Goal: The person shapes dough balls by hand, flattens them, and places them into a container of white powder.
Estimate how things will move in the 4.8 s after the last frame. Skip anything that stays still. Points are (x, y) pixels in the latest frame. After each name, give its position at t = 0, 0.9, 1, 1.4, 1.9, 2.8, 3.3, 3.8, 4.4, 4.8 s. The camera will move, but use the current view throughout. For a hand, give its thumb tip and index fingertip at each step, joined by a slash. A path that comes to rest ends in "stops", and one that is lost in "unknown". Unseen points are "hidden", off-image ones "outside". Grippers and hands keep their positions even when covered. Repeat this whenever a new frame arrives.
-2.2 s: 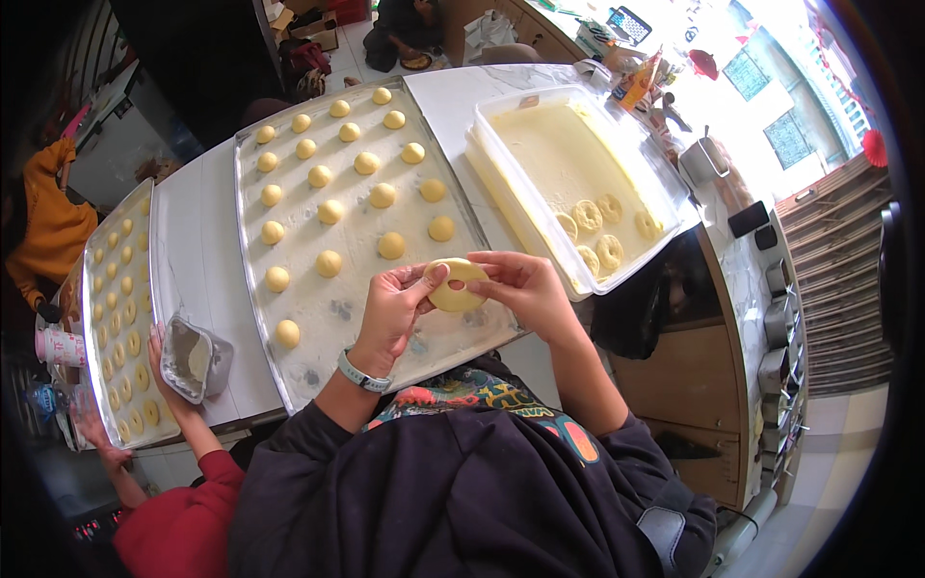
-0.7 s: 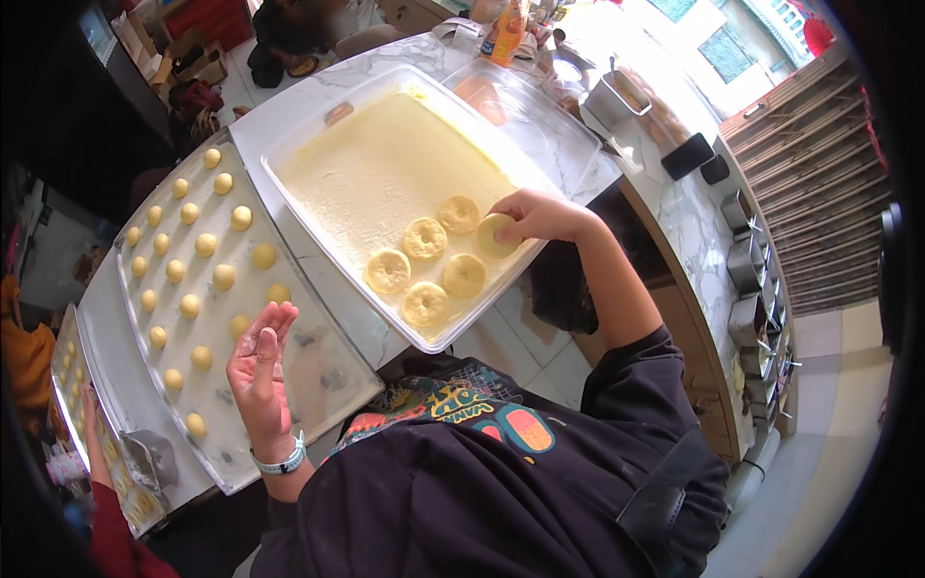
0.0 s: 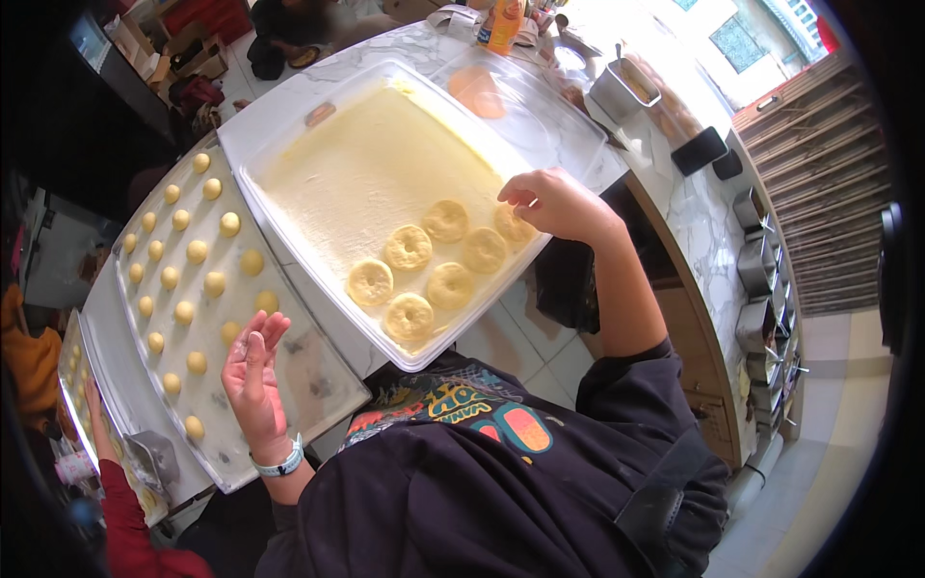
left hand: (252, 337)/(263, 314) (259, 340)/(272, 319) (257, 341)/(270, 320) (254, 345)/(267, 324) (243, 352)/(256, 331) (233, 358)/(244, 337) unknown
right hand: (526, 213)/(507, 203) (496, 250)/(488, 255) (496, 251)/(488, 256) (487, 229)/(465, 221) (474, 230)/(454, 224) (472, 279)/(461, 290) (466, 285)/(463, 293) (438, 259)/(421, 253) (423, 263)/(404, 255) (347, 291)/(322, 292)

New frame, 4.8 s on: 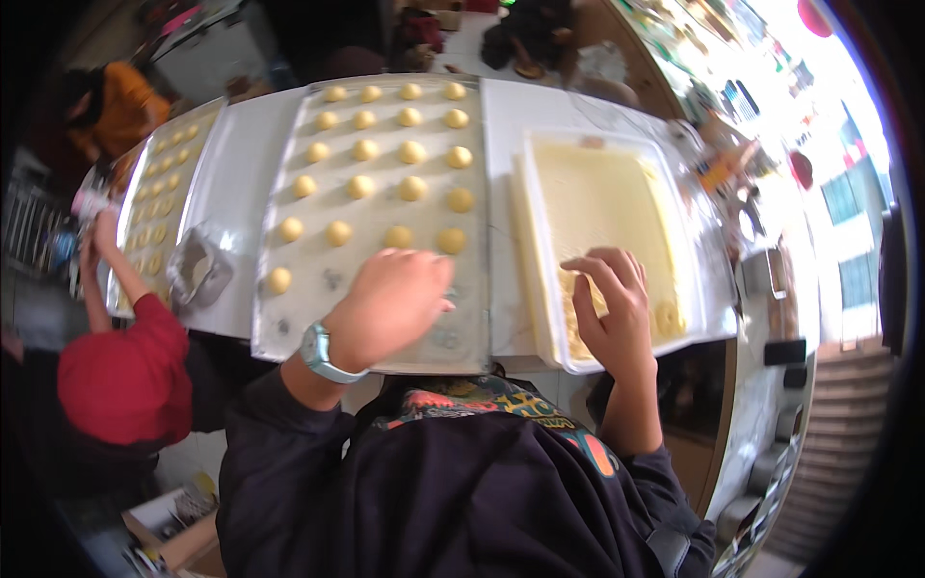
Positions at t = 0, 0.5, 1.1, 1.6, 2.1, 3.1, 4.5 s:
left hand: (442, 304)/(437, 281) (394, 446)/(382, 376) (208, 274)/(207, 269) (203, 264)/(199, 252) (325, 315)/(314, 276) (234, 337)/(235, 334) (230, 337)/(231, 334)
right hand: (583, 281)/(572, 269) (439, 294)/(417, 283) (485, 313)/(475, 303) (440, 297)/(429, 281) (336, 240)/(310, 257) (282, 316)/(271, 276) (305, 278)/(293, 280)

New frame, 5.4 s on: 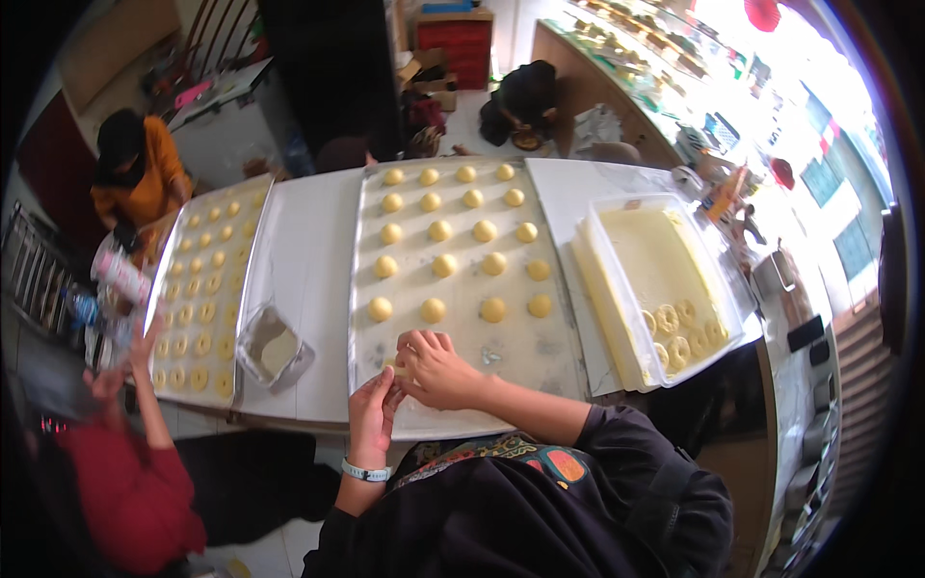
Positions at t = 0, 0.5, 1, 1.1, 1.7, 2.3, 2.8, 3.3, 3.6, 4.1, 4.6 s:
pale yellow dough piece: (397, 371) (461, 324) (480, 327) (476, 329) (485, 345) (487, 354) (486, 357) (486, 362) (487, 362) (490, 358) (485, 353)
left hand: (391, 371)/(396, 370) (448, 330)/(453, 325) (476, 333)/(475, 318) (468, 333)/(464, 315) (471, 341)/(474, 327) (474, 342)/(479, 338) stops
right hand: (406, 379)/(407, 360) (464, 357)/(467, 335) (491, 336)/(492, 316) (490, 337)/(491, 318) (499, 346)/(494, 327) (502, 350)/(497, 334) (497, 350)/(492, 335) (497, 347)/(491, 335) (496, 350)/(490, 336) (498, 350)/(493, 337) (502, 345)/(496, 331)

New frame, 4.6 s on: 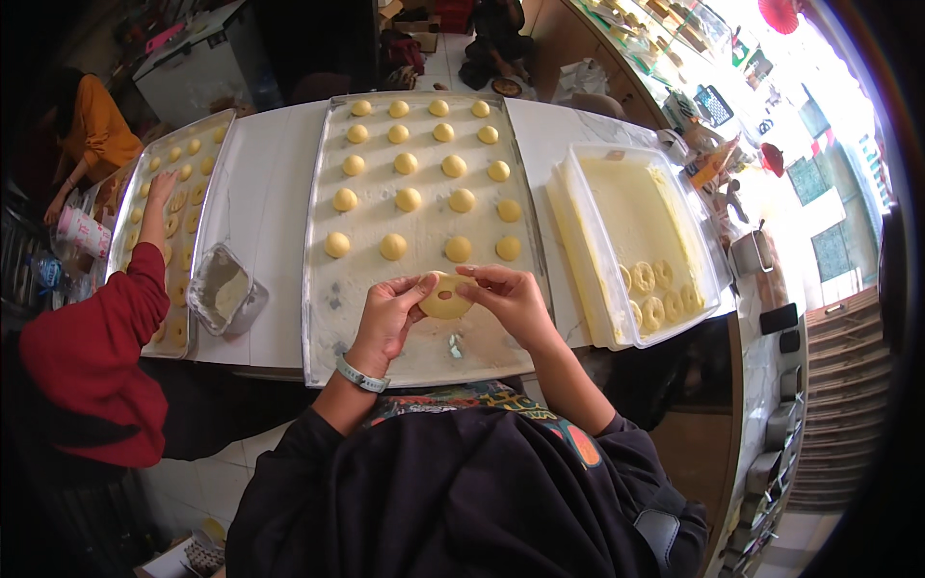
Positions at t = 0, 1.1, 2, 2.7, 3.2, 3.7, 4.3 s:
pale yellow dough piece: (445, 295) (559, 290) (673, 268) stops
left hand: (435, 279)/(443, 282) (535, 292)/(534, 271) (502, 255)/(504, 251) (505, 256)/(506, 253) (513, 257)/(514, 253) (509, 259)/(510, 257) (484, 260)/(488, 257)
right hand: (464, 287)/(458, 271) (561, 291)/(546, 273) (672, 271)/(664, 258) (679, 278)/(669, 269) (661, 285)/(650, 277) (696, 270)/(690, 260) (715, 249)/(709, 238)

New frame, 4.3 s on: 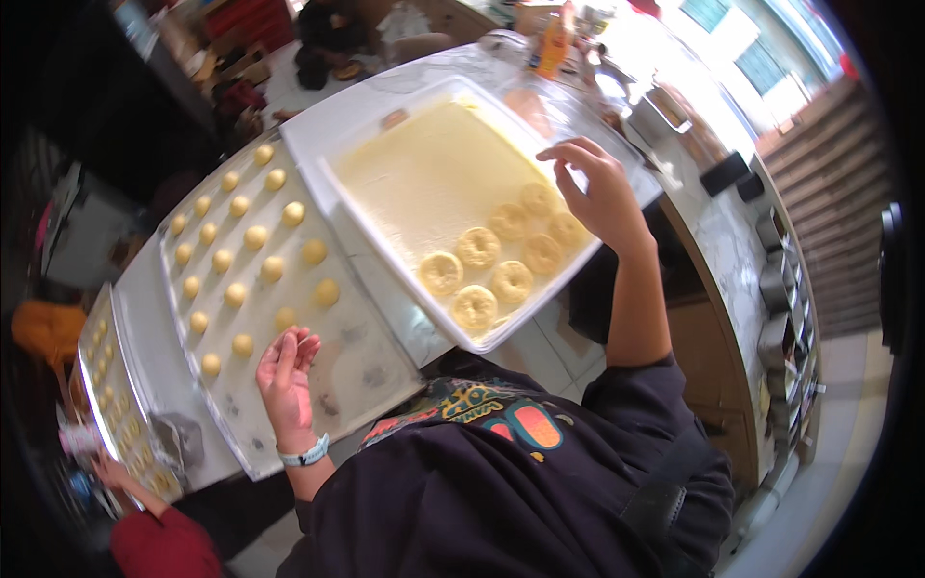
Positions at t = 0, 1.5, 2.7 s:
pale yellow dough piece: (327, 292) (337, 286) (311, 343)
left hand: (286, 339)/(294, 330) (206, 431)/(214, 424) (306, 354)/(318, 345)
right hand: (561, 170)/(544, 160) (358, 281)/(345, 268) (317, 365)/(319, 343)

